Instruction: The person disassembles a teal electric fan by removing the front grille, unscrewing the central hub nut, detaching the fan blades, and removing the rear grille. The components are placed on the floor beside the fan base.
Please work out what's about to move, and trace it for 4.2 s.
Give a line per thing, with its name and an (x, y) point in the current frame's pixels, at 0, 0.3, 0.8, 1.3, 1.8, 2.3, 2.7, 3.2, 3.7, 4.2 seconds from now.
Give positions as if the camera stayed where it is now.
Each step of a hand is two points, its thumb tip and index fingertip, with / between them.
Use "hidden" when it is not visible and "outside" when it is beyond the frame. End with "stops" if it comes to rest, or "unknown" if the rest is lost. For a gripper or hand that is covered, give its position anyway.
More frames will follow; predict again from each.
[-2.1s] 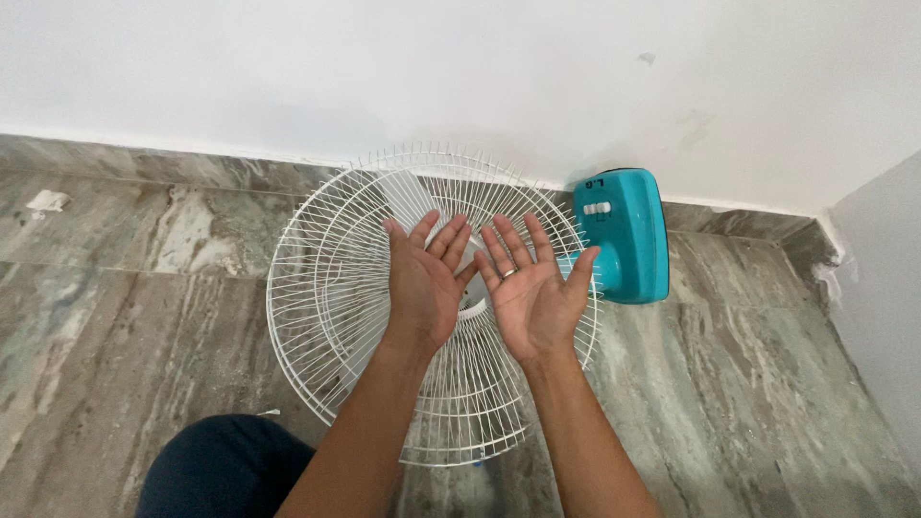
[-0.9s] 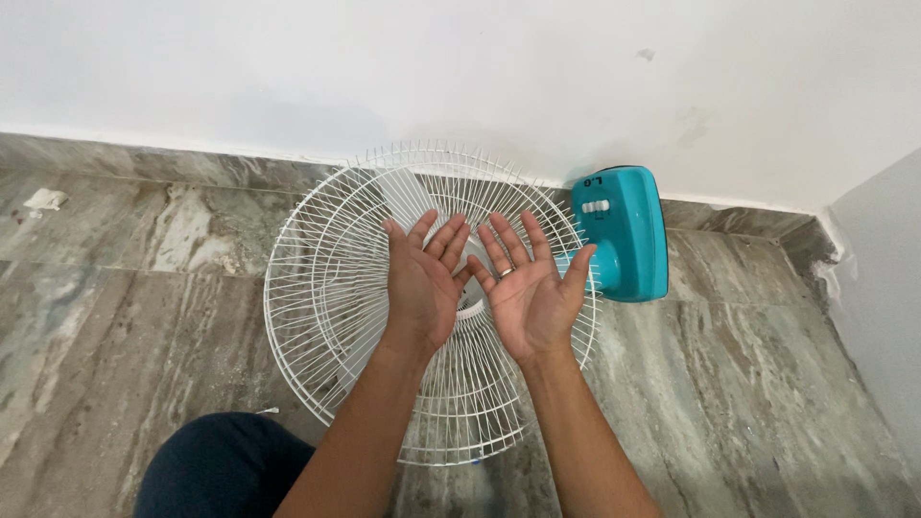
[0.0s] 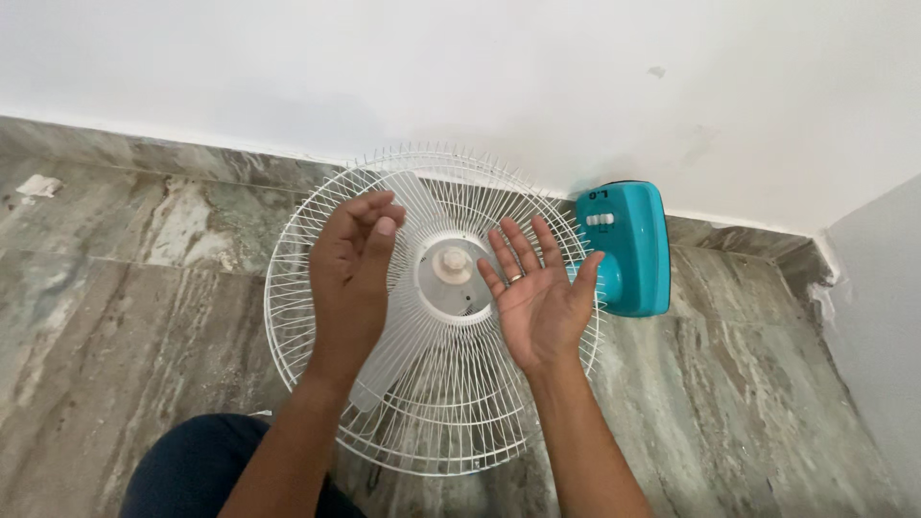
left hand: (387, 223)/(394, 199) (345, 243)/(298, 207) (326, 240)/(282, 213) (313, 247)/(276, 209) (316, 248)/(274, 225) (314, 252)/(278, 226) (299, 252)/(270, 234) (280, 254)/(270, 221) (290, 251)/(276, 223) (291, 249)/(280, 227)
right hand: (606, 253)/(536, 218) (592, 247)/(531, 217) (592, 285)/(622, 268) (591, 283)/(578, 289) (594, 277)/(580, 288) (588, 278)/(584, 286) (590, 290)/(581, 282) (592, 290)/(579, 289) (589, 287)/(583, 290) (590, 280)/(587, 288)

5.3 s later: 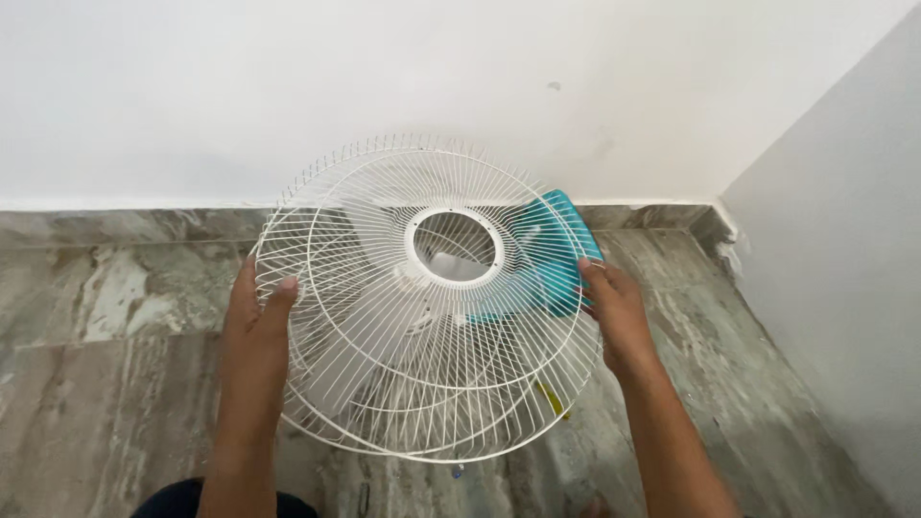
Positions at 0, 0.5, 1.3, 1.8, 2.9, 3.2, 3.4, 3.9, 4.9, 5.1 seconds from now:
white wire front grille with center ring: (436, 283) (708, 309) (804, 375) (739, 373) (731, 371) stops
translucent three-blade fan propeller: (410, 283) (410, 283) (410, 283) (410, 283) (410, 283) (410, 283) (420, 294) (420, 301) (424, 305) (427, 305)
white plastic hub nut: (412, 273) (412, 273) (412, 273) (412, 273) (412, 273) (412, 273) (412, 273) (412, 273) (430, 300) (432, 297)
left hand: (292, 286)/(260, 261) (606, 328)/(552, 288) (860, 353)/(807, 296) (725, 377)/(701, 359) (692, 344)/(660, 297) (517, 301)/(504, 265) (436, 308)/(418, 271) (423, 306)/(404, 272) (421, 313)/(401, 269) (423, 315)/(404, 271)
right hand: (588, 261)/(577, 267) outside (832, 394)/(843, 368) (735, 413)/(725, 403) (713, 398)/(694, 389) (631, 345)/(616, 334) (559, 325)/(547, 312) (434, 308)/(437, 271) (424, 301)/(417, 275) (421, 299)/(418, 274)

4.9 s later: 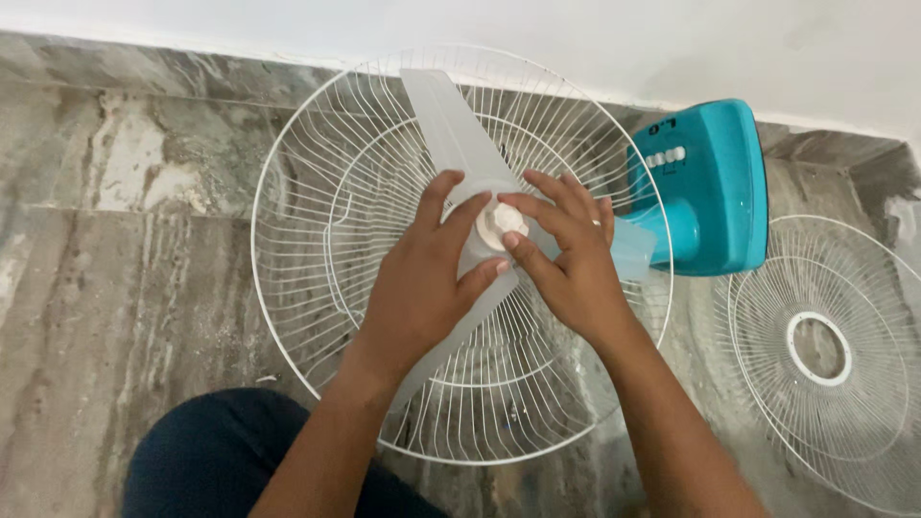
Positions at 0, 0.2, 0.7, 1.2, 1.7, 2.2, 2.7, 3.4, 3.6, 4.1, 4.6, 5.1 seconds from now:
left hand: (505, 265)/(485, 193) (507, 268)/(489, 195) (511, 277)/(492, 205) (514, 282)/(502, 207) (516, 278)/(504, 208) (513, 281)/(477, 189) (515, 280)/(478, 191) (517, 282)/(484, 191) (510, 289)/(488, 197) (496, 291)/(496, 208) (506, 293)/(484, 200) (512, 292)/(492, 199)
right hand: (506, 241)/(502, 200) (504, 239)/(504, 200) (505, 249)/(510, 214) (497, 248)/(523, 222) (497, 248)/(517, 220) (494, 248)/(500, 214) (496, 246)/(508, 212) (492, 246)/(518, 225) (492, 242)/(516, 218) (483, 241)/(530, 238) (482, 231)/(530, 242) (493, 251)/(528, 212)

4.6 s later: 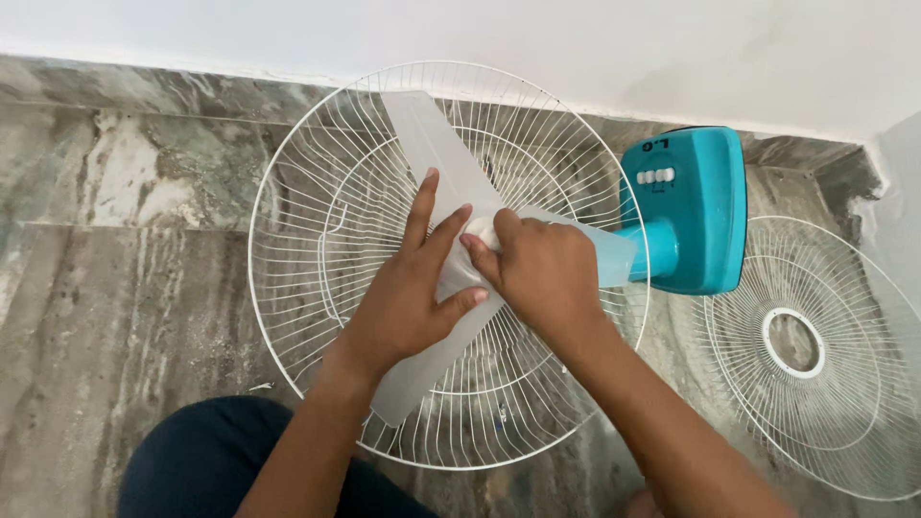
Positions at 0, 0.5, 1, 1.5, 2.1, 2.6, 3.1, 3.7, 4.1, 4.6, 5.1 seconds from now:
white plastic hub nut: (484, 232) (491, 234) (491, 235) (489, 240) (496, 243) (497, 247) (492, 244) (491, 255) (471, 256) (484, 249) (498, 241)
left hand: (488, 298)/(465, 209) (495, 296)/(472, 209) (497, 296)/(477, 209) (494, 300)/(469, 209) (501, 306)/(477, 212) (502, 305)/(460, 198) (499, 302)/(453, 197) (492, 317)/(469, 207) (484, 310)/(459, 201) (488, 308)/(457, 204) (499, 294)/(482, 224)
right hand: (464, 239)/(511, 248) (476, 258)/(507, 220) (477, 251)/(486, 217) (479, 260)/(479, 217) (528, 244)/(514, 207) (492, 273)/(473, 230) (486, 269)/(479, 229) (482, 285)/(500, 233) (468, 256)/(508, 239) (482, 244)/(510, 253) (490, 263)/(488, 218)

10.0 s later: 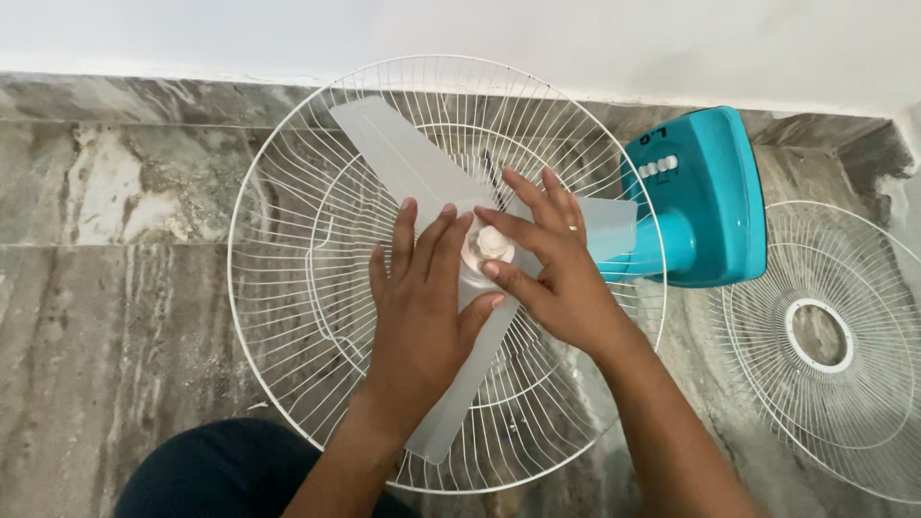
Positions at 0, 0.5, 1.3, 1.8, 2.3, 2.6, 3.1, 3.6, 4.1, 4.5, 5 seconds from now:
right hand: (482, 270)/(477, 216) (486, 265)/(483, 222) (492, 263)/(480, 223) (482, 261)/(500, 232) (494, 263)/(480, 217) (489, 266)/(480, 222) (470, 260)/(514, 249) (490, 282)/(487, 221) (500, 276)/(502, 244) (496, 275)/(502, 215) (495, 278)/(495, 228)

